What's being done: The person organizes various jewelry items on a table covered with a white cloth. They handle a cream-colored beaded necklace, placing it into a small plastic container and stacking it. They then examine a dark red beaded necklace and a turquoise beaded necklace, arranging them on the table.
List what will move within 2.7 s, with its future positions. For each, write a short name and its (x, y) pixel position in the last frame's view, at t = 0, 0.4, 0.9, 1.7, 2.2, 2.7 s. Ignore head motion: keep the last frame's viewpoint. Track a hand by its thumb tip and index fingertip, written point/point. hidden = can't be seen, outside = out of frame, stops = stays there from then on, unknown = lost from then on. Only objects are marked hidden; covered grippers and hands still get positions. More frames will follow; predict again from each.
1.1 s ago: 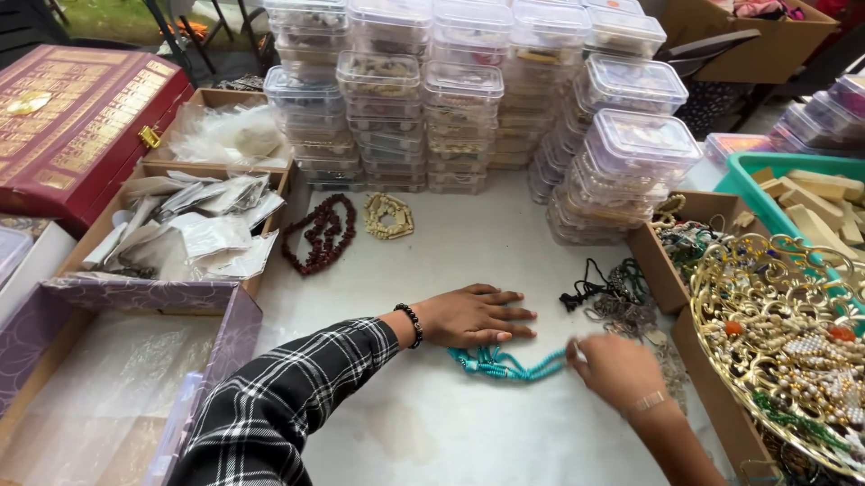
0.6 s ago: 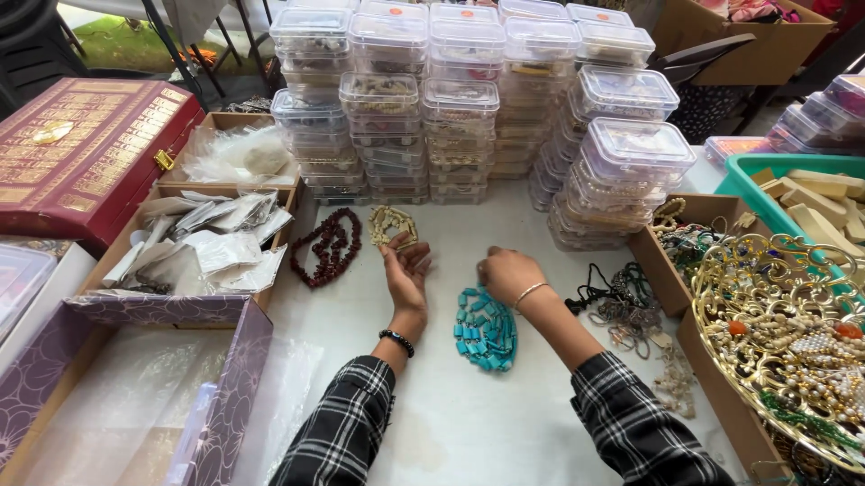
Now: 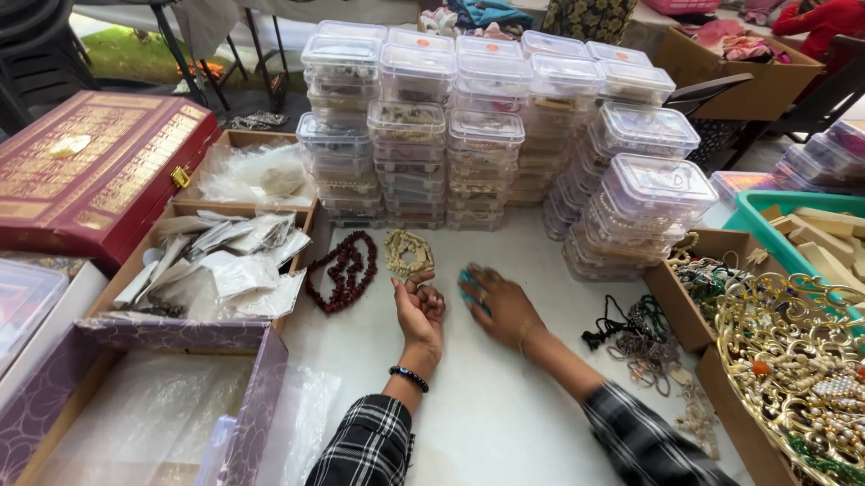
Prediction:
turquoise beaded necklace: (473, 290) (447, 251) (457, 248) stops
gold and pearl necklace: (830, 387) (830, 387) (830, 387) (730, 302) (453, 337) (427, 326)
left hand: (393, 278)/(430, 277) (395, 278)/(433, 285) (455, 298)/(473, 335) (461, 323)/(482, 333) (433, 318)/(471, 307) (404, 299)/(429, 290)
right hand: (472, 306)/(461, 279) (458, 272)/(444, 248) (675, 338)/(665, 319) (795, 234)/(796, 208) (493, 292)/(493, 272) (444, 364)/(446, 330)

